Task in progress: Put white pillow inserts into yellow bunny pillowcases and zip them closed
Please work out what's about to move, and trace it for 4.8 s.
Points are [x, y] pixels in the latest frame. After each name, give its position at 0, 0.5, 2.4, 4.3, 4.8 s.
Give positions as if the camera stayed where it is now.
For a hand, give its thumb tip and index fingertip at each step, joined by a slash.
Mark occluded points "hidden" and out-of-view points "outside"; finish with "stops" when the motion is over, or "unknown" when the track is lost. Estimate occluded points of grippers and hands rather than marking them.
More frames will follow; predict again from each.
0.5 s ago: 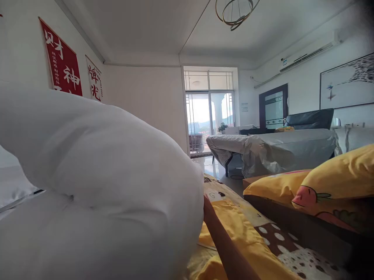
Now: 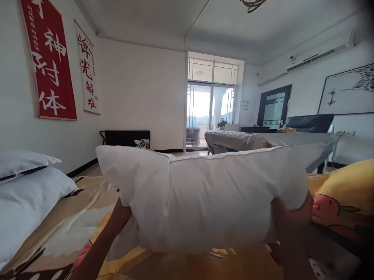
white pillow insert: [210, 201] [204, 211] [212, 203] [190, 220] [182, 220]
left hand: [138, 202]/[138, 194] [136, 219]/[140, 208] [116, 221]/[119, 219] [150, 227]/[143, 203] [141, 220]/[143, 222]
right hand: [269, 189]/[294, 183] [197, 213]/[206, 185] [140, 241]/[133, 218] [155, 224]/[154, 224] [136, 243]/[128, 236]

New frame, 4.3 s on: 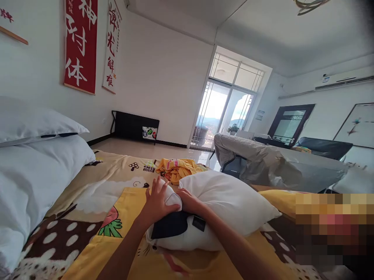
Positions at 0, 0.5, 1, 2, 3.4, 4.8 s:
left hand: [177, 207]/[168, 185] [170, 199]/[169, 201] [170, 199]/[168, 201] [170, 199]/[169, 200] [170, 201]/[167, 203] [185, 202]/[186, 202]
right hand: [177, 205]/[176, 205] [173, 216]/[165, 209] [156, 237]/[158, 225] [181, 222]/[177, 218] [189, 202]/[189, 207] [226, 248]/[225, 210]

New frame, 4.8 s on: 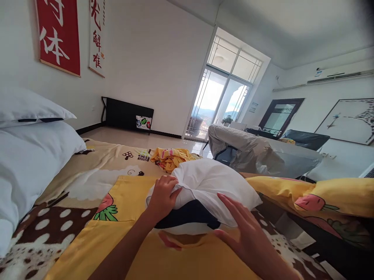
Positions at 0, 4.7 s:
yellow bunny pillowcase: [175, 249] [163, 231]
left hand: [180, 187]/[181, 188] [160, 202]/[160, 201]

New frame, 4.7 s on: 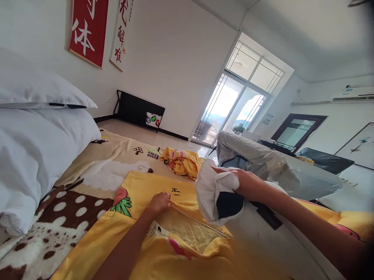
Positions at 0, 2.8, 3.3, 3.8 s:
white pillow insert: hidden [267, 228] [274, 235] [285, 243]
yellow bunny pillowcase: [172, 233] hidden [157, 238] [167, 231]

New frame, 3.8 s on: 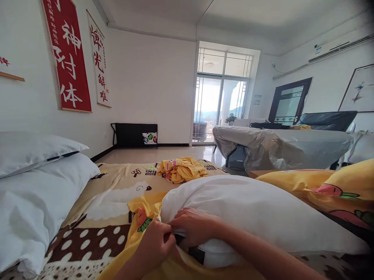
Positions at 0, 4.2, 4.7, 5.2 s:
white pillow insert: [254, 218] [240, 213] [248, 214] [245, 218]
yellow bunny pillowcase: [151, 237] [153, 223] [159, 224] [159, 227]
left hand: [172, 234]/[165, 243] [179, 204]/[178, 210] [186, 185]/[188, 183] [187, 199]/[191, 193]
right hand: [182, 245]/[174, 234] [202, 198]/[198, 192] [198, 220]/[197, 223] [200, 192]/[199, 195]

